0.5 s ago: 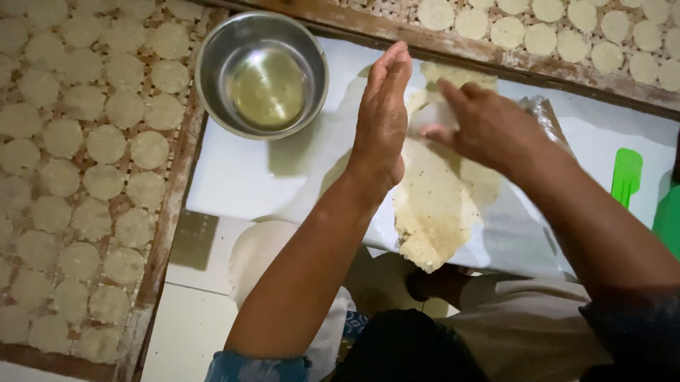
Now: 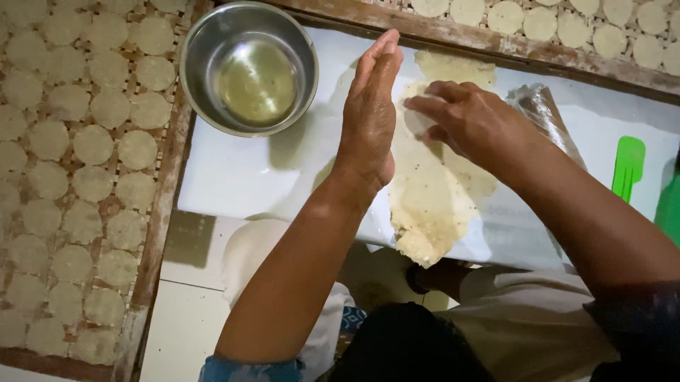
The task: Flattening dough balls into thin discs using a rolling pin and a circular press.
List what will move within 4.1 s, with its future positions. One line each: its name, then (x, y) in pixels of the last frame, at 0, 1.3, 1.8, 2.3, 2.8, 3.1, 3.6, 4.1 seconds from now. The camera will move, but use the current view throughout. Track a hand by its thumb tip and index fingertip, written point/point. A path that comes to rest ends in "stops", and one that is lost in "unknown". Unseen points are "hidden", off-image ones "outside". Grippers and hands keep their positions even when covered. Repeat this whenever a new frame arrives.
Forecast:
small translucent white round cutter: (423, 118) (459, 120) (460, 119) (459, 118) (461, 117) (463, 119) (422, 151) (419, 145)
left hand: (388, 56)/(396, 34) (396, 56)/(406, 34) (398, 55)/(406, 33) (403, 59)/(408, 38) (402, 60)/(408, 39) (400, 61)/(407, 39) (396, 58)/(407, 34) (402, 56)/(412, 35)
right hand: (431, 134)/(409, 103) (465, 142)/(456, 97) (460, 138)/(464, 89) (458, 138)/(467, 97) (458, 136)/(473, 104) (458, 136)/(473, 96) (433, 174)/(418, 128) (427, 167)/(424, 123)

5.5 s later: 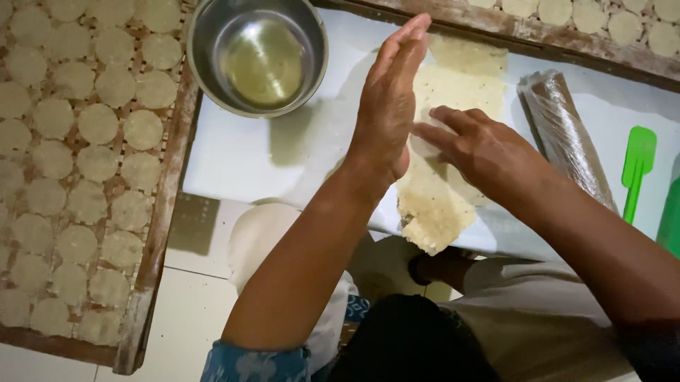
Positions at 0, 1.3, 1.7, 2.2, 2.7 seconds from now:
small translucent white round cutter: (430, 138) (469, 142) stops
left hand: (418, 44)/(428, 20) (430, 34)/(440, 14) (425, 38)/(436, 15) stops
right hand: (460, 155)/(415, 127) (477, 165)/(469, 118) (481, 162)/(468, 119) (469, 161)/(483, 128) (470, 162)/(481, 121)

